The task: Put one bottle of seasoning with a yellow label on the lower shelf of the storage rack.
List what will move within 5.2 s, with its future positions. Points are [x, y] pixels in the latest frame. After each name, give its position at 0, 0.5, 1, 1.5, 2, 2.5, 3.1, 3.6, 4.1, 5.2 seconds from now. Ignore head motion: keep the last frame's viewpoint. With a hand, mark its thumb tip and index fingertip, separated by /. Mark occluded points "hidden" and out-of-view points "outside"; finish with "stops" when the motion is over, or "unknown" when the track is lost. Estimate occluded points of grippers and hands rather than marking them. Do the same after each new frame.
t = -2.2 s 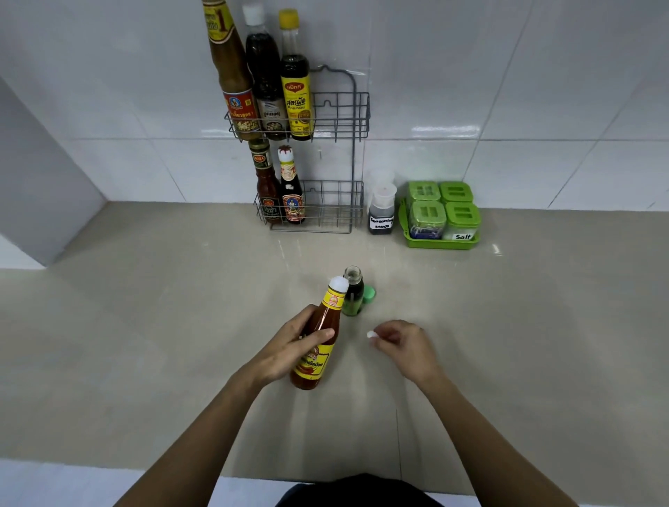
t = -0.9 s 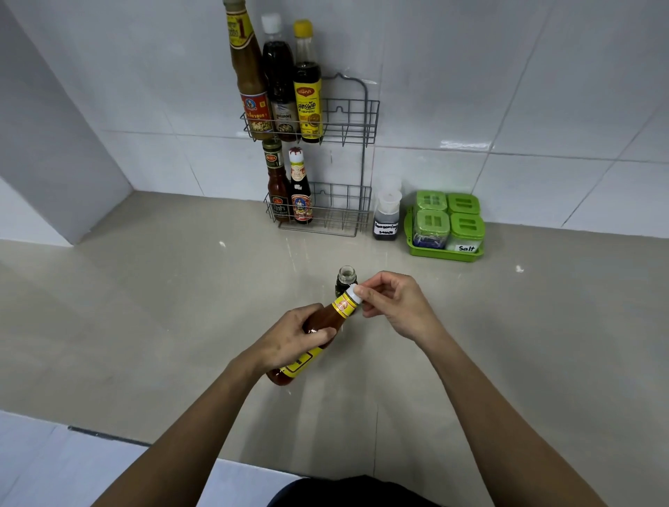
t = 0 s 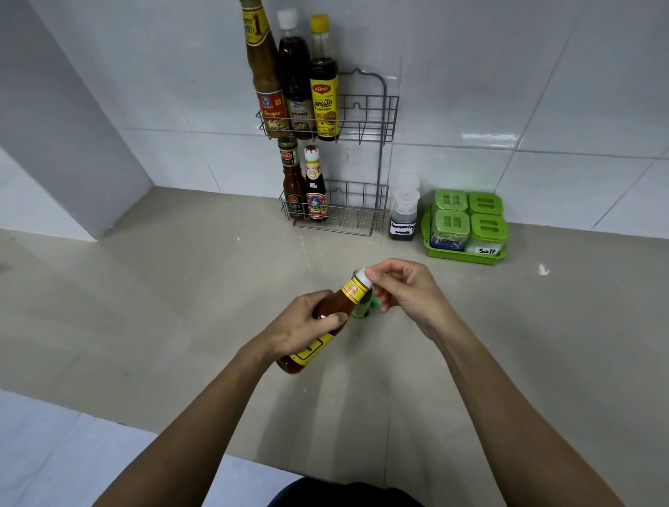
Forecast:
yellow-label chili sauce bottle: [323, 323] [305, 304] [286, 286] [267, 280] [274, 274] [283, 265] [286, 253] [316, 192] [333, 177] [345, 193]
small white bottle cap: [365, 275] [339, 252] [309, 226] hidden hidden hidden hidden [332, 159] [340, 157] [347, 161]
left hand: [345, 316]/[341, 317] [322, 293]/[317, 294] [296, 267]/[304, 273] [273, 258]/[285, 269] [282, 255]/[287, 266] [291, 256]/[285, 259] [294, 243]/[287, 245] [307, 216]/[304, 187] [310, 238]/[304, 199] [310, 250]/[317, 206]
right hand: [365, 272]/[363, 277] [337, 247]/[337, 252] [308, 222]/[310, 227] [278, 209]/[294, 220] [281, 204]/[301, 221] [292, 207]/[313, 222] [287, 203]/[305, 212] [315, 176]/[325, 167] [331, 169]/[341, 157] [346, 181]/[358, 177]

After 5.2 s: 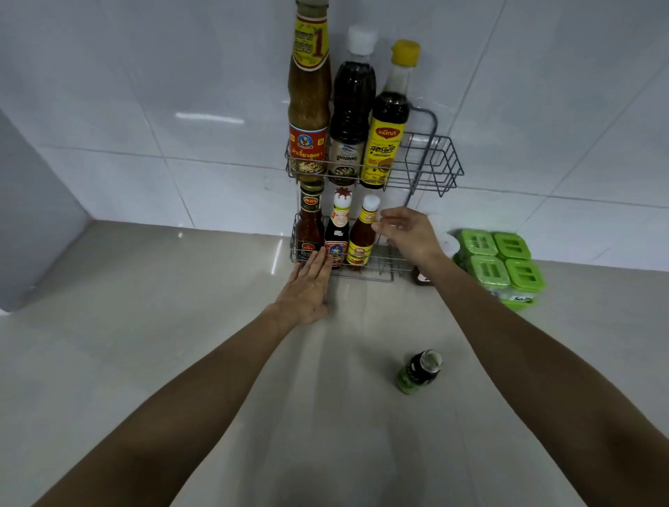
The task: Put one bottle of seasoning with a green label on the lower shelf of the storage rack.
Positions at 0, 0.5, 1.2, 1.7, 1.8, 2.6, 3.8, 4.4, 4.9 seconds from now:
yellow-label chili sauce bottle: [363, 234] [346, 229] stops
green-label dark seasoning bottle: [419, 372] [408, 354] [397, 376] [400, 398] [402, 403] [401, 403] [412, 352] [417, 351] [412, 394]
green bottle cap: hidden hidden [445, 336] [452, 364] [459, 370] [462, 372] [474, 358] [470, 354] [489, 361]
small white bottle cap: [371, 202] [351, 196] stops
left hand: [329, 304]/[331, 251] [410, 372]/[407, 333] [408, 353]/[401, 355] [408, 365]/[393, 361] [412, 371]/[395, 366] [407, 370]/[396, 361] [418, 356]/[405, 329] [428, 359]/[408, 330] [425, 362]/[422, 361]
right hand: [373, 225]/[380, 218] [429, 339]/[410, 322] [432, 321]/[422, 322] [430, 355]/[414, 326] [435, 359]/[418, 330] [433, 356]/[418, 327] [431, 306]/[438, 331] [428, 301]/[451, 341] [432, 320]/[444, 340]

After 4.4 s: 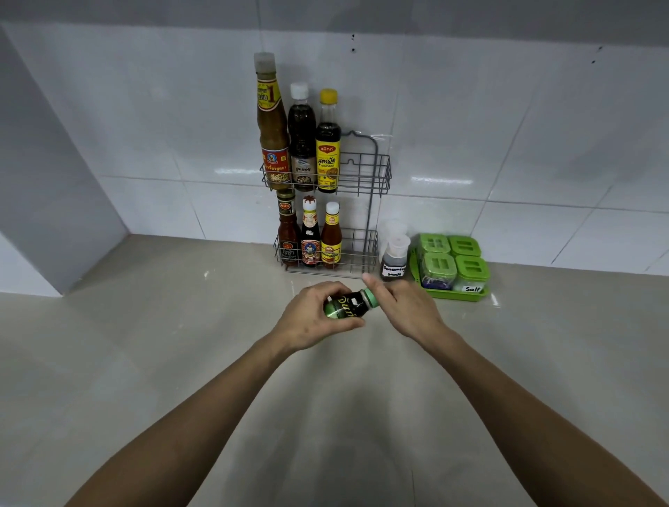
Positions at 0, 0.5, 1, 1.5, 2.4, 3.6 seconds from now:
green-label dark seasoning bottle: [346, 305] [332, 329] [329, 329] [333, 321] [347, 259] [348, 248]
green bottle cap: [371, 297] [375, 294] [369, 292] [360, 297] [367, 237] [353, 233]
left hand: [364, 323]/[354, 302] [356, 319]/[358, 322] [351, 311]/[358, 326] [354, 315]/[350, 316] [343, 286]/[339, 258] [317, 286]/[301, 246]
right hand: [366, 276]/[386, 311] [362, 285]/[376, 307] [359, 283]/[373, 303] [358, 278]/[369, 302] [347, 263]/[354, 249] [346, 251]/[357, 243]

